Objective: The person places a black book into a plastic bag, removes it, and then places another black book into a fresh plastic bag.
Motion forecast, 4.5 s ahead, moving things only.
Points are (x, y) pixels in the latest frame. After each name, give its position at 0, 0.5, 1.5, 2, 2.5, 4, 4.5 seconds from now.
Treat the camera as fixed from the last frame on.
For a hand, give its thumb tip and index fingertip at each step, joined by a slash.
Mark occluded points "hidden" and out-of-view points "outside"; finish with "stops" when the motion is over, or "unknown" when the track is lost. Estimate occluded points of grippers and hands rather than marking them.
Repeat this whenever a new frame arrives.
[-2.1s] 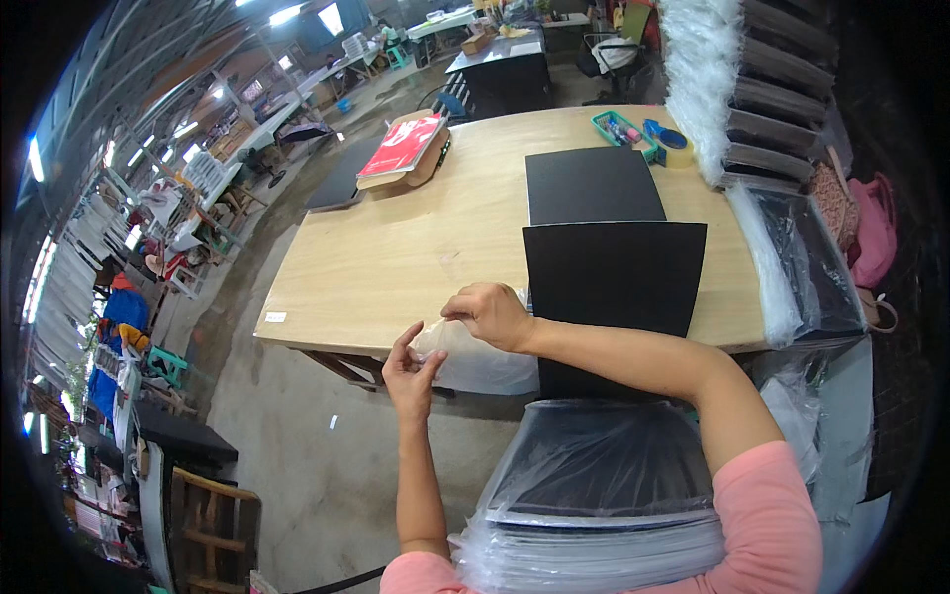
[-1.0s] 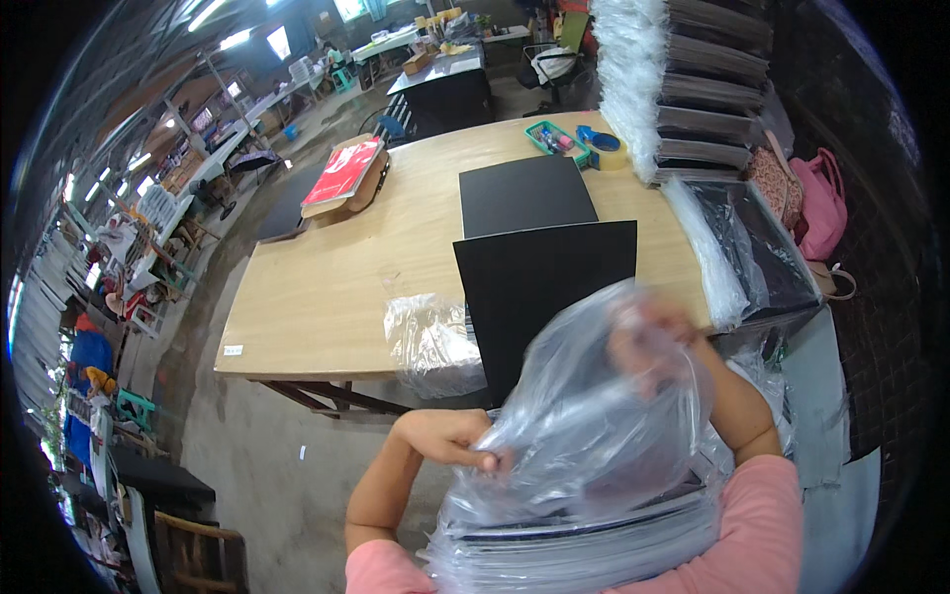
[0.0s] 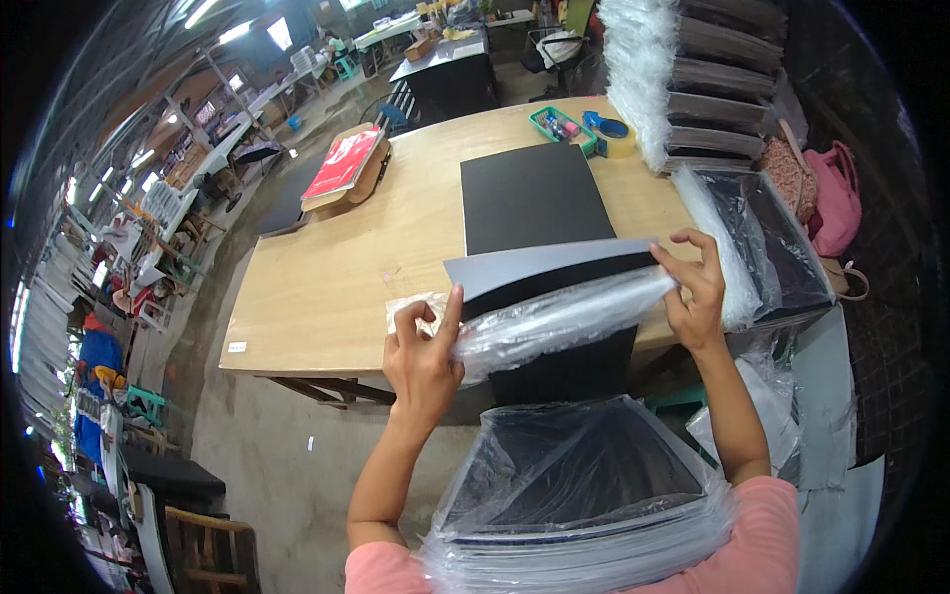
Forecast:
clear plastic bag: (561, 322) (569, 371) (570, 473) (552, 467) (552, 467) hidden hidden
clear plastic bag: (416, 312) (416, 312) (423, 350) (419, 349) (411, 351) (602, 474) (554, 440)
black and white board: (561, 339) (569, 381) (569, 470) (560, 472) stops
black and white board: (534, 263) (553, 305) stops
left hand: (437, 345)/(461, 295) (447, 370)/(457, 368) (408, 291)/(401, 289) (388, 319)/(384, 311) (384, 319)/(363, 295) (486, 472)/(513, 451) (334, 347)/(387, 301)
right hand: (669, 276)/(658, 244) (666, 350)/(652, 359) (561, 423)/(564, 398) (424, 305)/(418, 298) (412, 280)/(411, 277) (648, 377)/(619, 408) (710, 440)/(668, 447)

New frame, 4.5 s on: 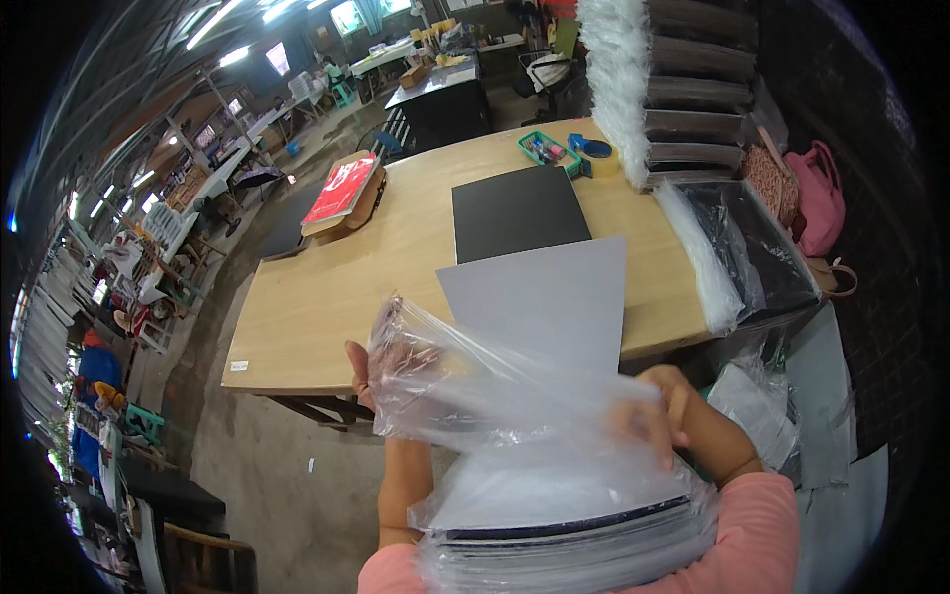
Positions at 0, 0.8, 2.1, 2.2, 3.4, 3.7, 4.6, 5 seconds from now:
clear plastic bag: (512, 398) (543, 366) (568, 477) (565, 480) hidden hidden hidden hidden
black and white board: (540, 315) (540, 315) (568, 474) (566, 477) hidden hidden hidden hidden
stack of bagged black boards: (564, 535) (564, 535) (573, 521) (571, 521) (499, 148) (488, 138) (765, 219) (751, 249)
left hand: (339, 350)/(387, 308) (431, 366)/(436, 332) (484, 422)/(482, 418) (476, 425)/(472, 417) (406, 210)/(411, 180) (436, 232)/(416, 210) (750, 248)/(724, 239) (739, 271)/(709, 272)
right hand: (693, 435)/(651, 442) (670, 376)/(666, 383) (613, 408)/(618, 404) (616, 406)/(621, 399) (573, 179)/(582, 141) (562, 205)/(585, 169) (823, 234)/(826, 246) (802, 258)/(811, 275)

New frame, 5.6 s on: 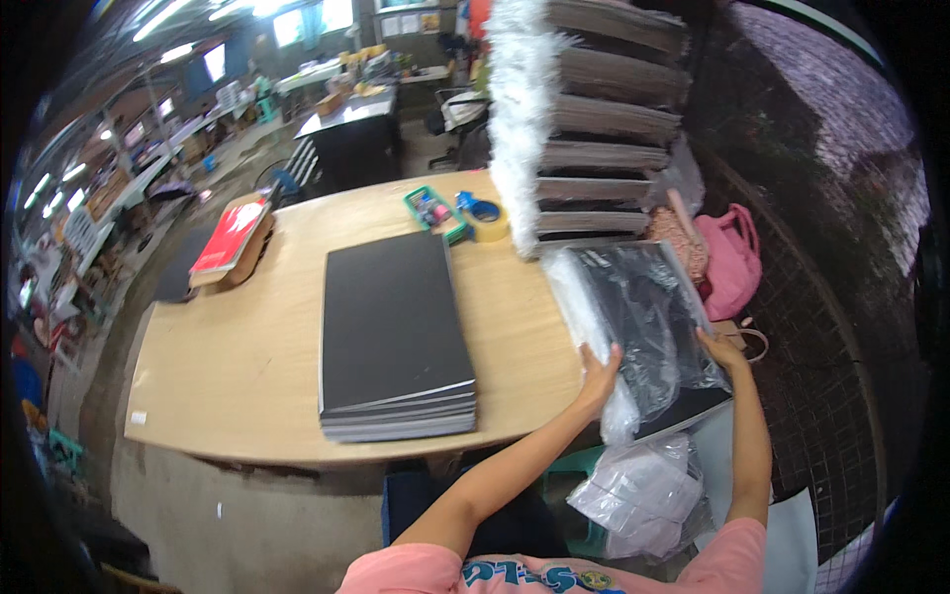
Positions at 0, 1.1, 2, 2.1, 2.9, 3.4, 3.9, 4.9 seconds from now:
stack of bagged black boards: (631, 327) (650, 342) stops
folded bundle of plastic bags: (638, 490) (641, 493) (662, 484) (661, 482) (795, 534) (725, 304) (535, 302) (535, 302)
crumpled clear plastic wrapper: hidden (700, 508) (700, 508) (700, 508) (667, 496) (594, 513) (569, 524) hidden
left hand: (617, 347)/(584, 346) (587, 493)/(580, 471) (640, 508)/(642, 469) (656, 513)/(659, 471) (623, 499)/(641, 475) (582, 494)/(583, 500) (543, 491)/(545, 491) (625, 464)/(638, 449)
right hand: (699, 330)/(703, 335) (584, 511)/(609, 489) (695, 473)/(693, 472) (691, 474)/(688, 473) (783, 477)/(784, 463) (714, 298)/(724, 276) (598, 501)/(584, 496) (630, 427)/(638, 406)

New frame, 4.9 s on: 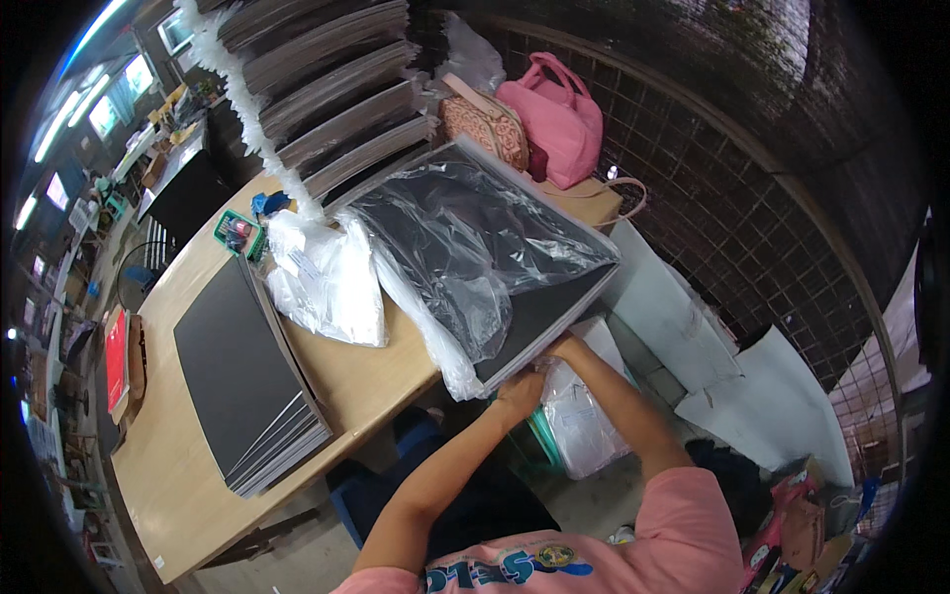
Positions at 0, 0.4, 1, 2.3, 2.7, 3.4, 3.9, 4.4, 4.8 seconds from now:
folded bundle of plastic bags: (327, 279) (327, 279) (327, 279) (261, 360) (275, 357) (278, 362) (255, 361) stops
clear plastic wrapper: hidden hidden hidden (257, 361) (274, 357) (279, 361) (346, 262) (440, 205) (517, 237)
small paper label: hidden hidden (287, 268) (249, 382) (260, 379) hidden hidden (171, 396) (363, 272)
left hand: (534, 382)/(540, 360) (550, 410)/(556, 386) (319, 349)/(323, 333) (219, 394)/(212, 370) (257, 400)/(246, 384) (205, 397)/(208, 404) (205, 387)/(202, 394) (186, 369)/(215, 357) (398, 286)/(449, 286)
right hand: (520, 340)/(518, 315) (509, 338)/(507, 313) (529, 338)/(531, 313) (323, 302)/(320, 292) (334, 306)/(331, 298) (352, 284)/(347, 288) (382, 195)/(386, 195) (513, 119)/(511, 129) (673, 116)/(679, 95)

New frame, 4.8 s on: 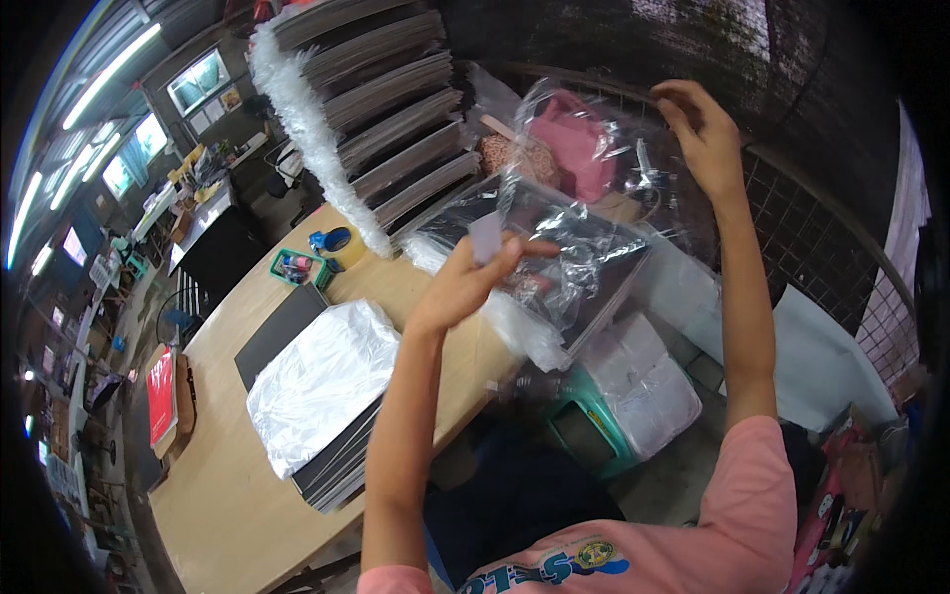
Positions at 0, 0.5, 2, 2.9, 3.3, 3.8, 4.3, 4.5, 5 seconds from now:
clear plastic wrapper: (586, 208) (546, 402) (763, 305) (633, 213) (643, 211) (621, 207) (608, 209) (619, 201) (624, 200)
small paper label: (485, 238) (455, 399) (634, 195) (582, 162) (607, 157) (576, 125) (593, 161) (587, 158) (641, 337)
pink handbag: (576, 146) (576, 146) (576, 146) (576, 146) (583, 138) (560, 132) (568, 138) (575, 144) (575, 144)
left hand: (513, 246)/(538, 255) (483, 400)/(483, 359) (641, 206)/(627, 202) (584, 167)/(569, 162) (612, 166)/(583, 158) (574, 135)/(561, 134) (581, 163)/(573, 159) (568, 167)/(565, 152) (614, 384)/(595, 340)
right hand: (667, 117)/(668, 103) (615, 369)/(630, 319) (781, 332)/(786, 320) (612, 228)/(610, 220) (593, 234)/(598, 218) (586, 240)/(588, 216) (617, 182)/(617, 181) (640, 178)/(634, 179) (629, 340)/(628, 344)

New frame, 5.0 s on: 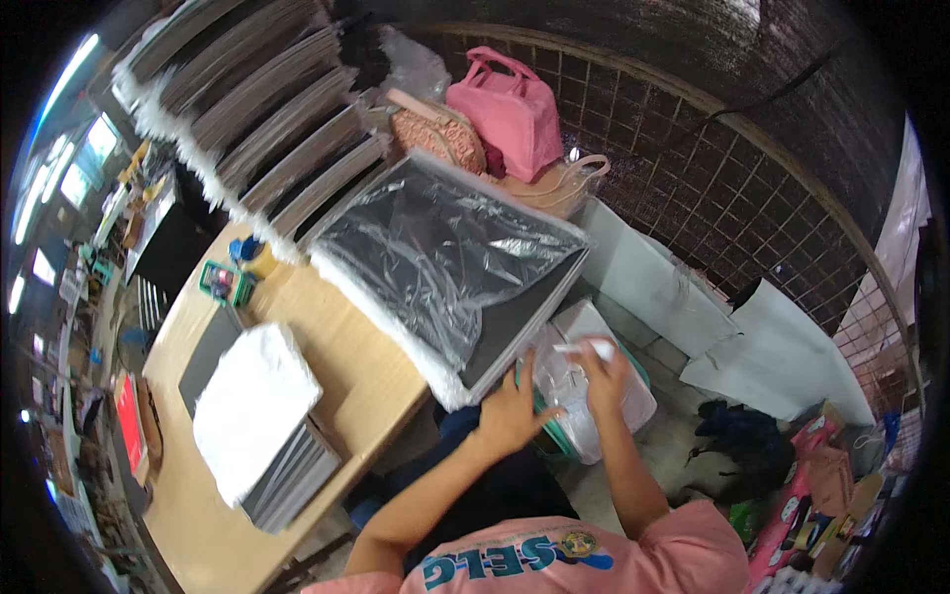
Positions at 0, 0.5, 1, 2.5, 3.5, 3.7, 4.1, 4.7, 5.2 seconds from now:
folded bundle of plastic bags: (255, 411) (255, 411) (258, 398) (328, 306) (445, 257) (439, 257) (434, 277) (412, 270) (457, 287)
left hand: (549, 403)/(524, 357) (514, 470)/(504, 436) (252, 490)/(235, 464) (253, 343)/(254, 317) (476, 303)/(456, 254) (463, 303)/(459, 271) (376, 223)/(384, 221) (311, 197)/(318, 191) (434, 237)/(441, 234)
right hand: (568, 353)/(567, 357) (529, 305)/(530, 296) (486, 420)/(482, 411) (277, 243)/(250, 225) (532, 232)/(480, 227) (506, 242)/(474, 237) (472, 290)/(472, 256) (532, 262)/(544, 235) (451, 250)/(459, 218)

